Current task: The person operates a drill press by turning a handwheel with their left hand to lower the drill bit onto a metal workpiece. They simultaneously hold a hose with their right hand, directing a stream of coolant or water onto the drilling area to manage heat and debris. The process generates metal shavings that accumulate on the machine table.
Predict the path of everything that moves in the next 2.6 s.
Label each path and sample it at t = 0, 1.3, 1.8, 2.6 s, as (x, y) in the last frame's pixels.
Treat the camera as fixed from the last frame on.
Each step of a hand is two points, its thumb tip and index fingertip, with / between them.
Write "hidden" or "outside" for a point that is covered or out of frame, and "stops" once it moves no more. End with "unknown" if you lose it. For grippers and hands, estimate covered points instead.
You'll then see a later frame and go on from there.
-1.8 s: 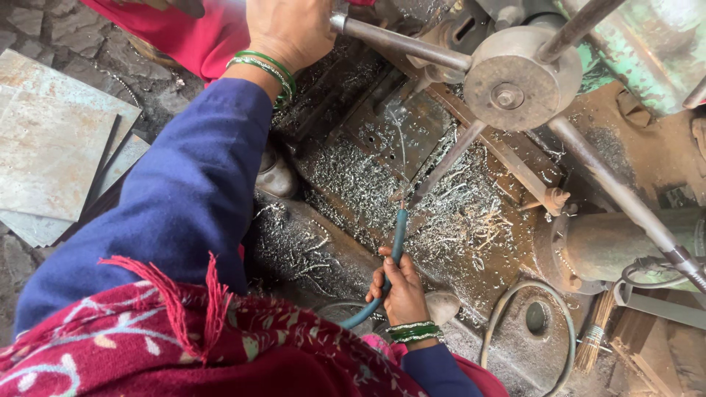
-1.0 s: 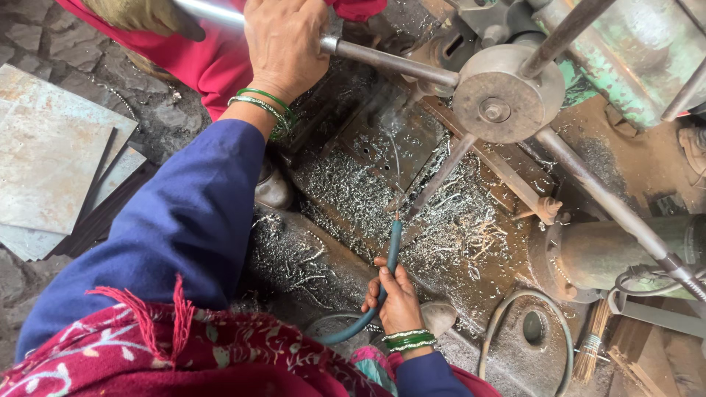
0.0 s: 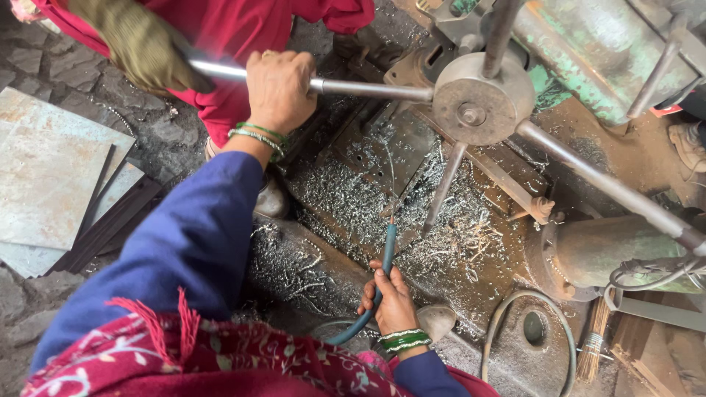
blue coolant hose: (381, 289) (363, 288) stops
right hand: (380, 271)/(371, 264) (368, 258)/(359, 257) (367, 254)/(359, 254) (375, 252)/(365, 251)

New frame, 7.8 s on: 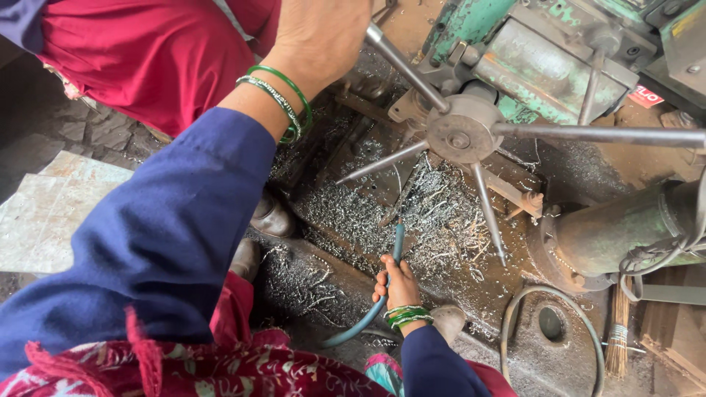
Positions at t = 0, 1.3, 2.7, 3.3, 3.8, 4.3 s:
left hand: (349, 15)/(350, 10) (313, 70)/(304, 66) (328, 86)/(312, 62) (302, 75)/(292, 65) (301, 73)/(284, 66) (302, 83)/(286, 75)

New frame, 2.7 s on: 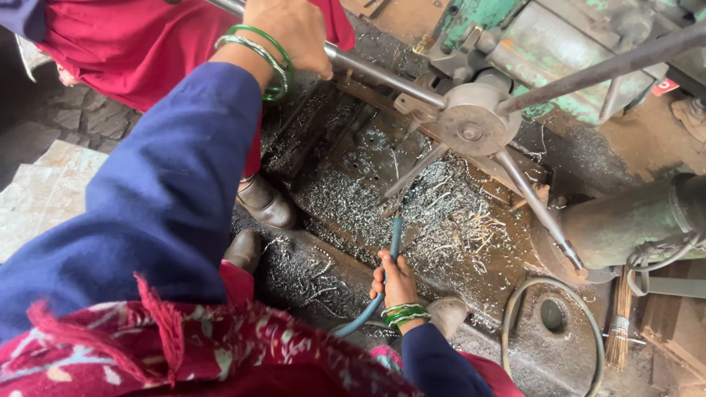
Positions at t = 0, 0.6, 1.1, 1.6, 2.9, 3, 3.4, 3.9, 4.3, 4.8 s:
left hand: (328, 76)/(311, 50) (302, 63)/(290, 53) (300, 61)/(282, 54) (301, 72)/(284, 63) (307, 79)/(284, 61) (306, 79)/(284, 60) (311, 83)/(287, 58) (315, 83)/(289, 57) (315, 82)/(286, 62) (312, 83)/(283, 64)

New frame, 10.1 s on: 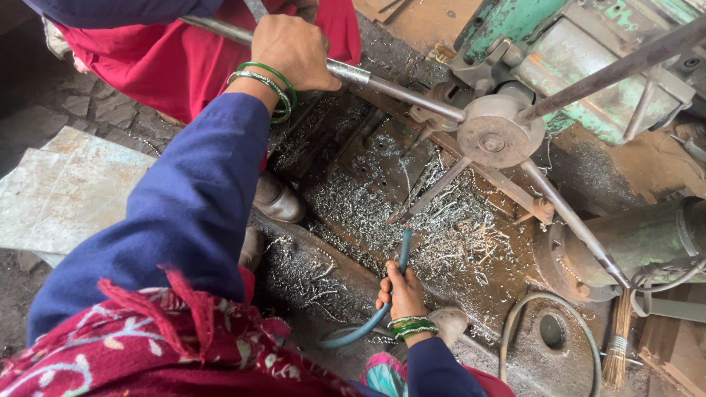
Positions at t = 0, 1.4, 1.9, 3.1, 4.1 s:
blue coolant hose: (393, 293) (392, 292) (391, 293) (377, 279) (377, 281)
right hand: (391, 264)/(388, 269) (391, 264)/(387, 268) (390, 264)/(385, 267) (382, 253)/(374, 252) (380, 254)/(374, 253)

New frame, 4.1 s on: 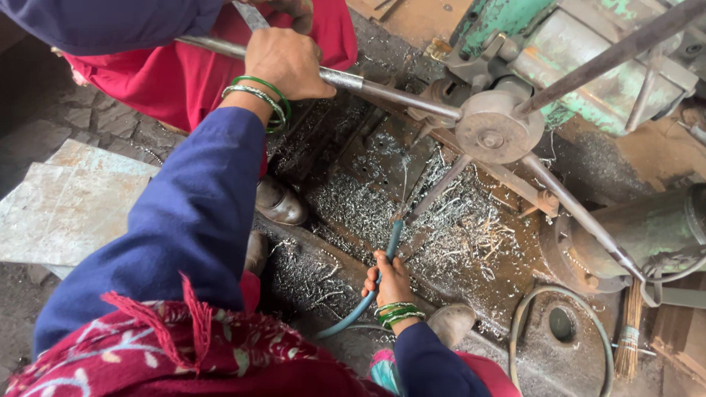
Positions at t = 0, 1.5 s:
left hand: (329, 89)/(306, 73) (327, 106)/(303, 77)

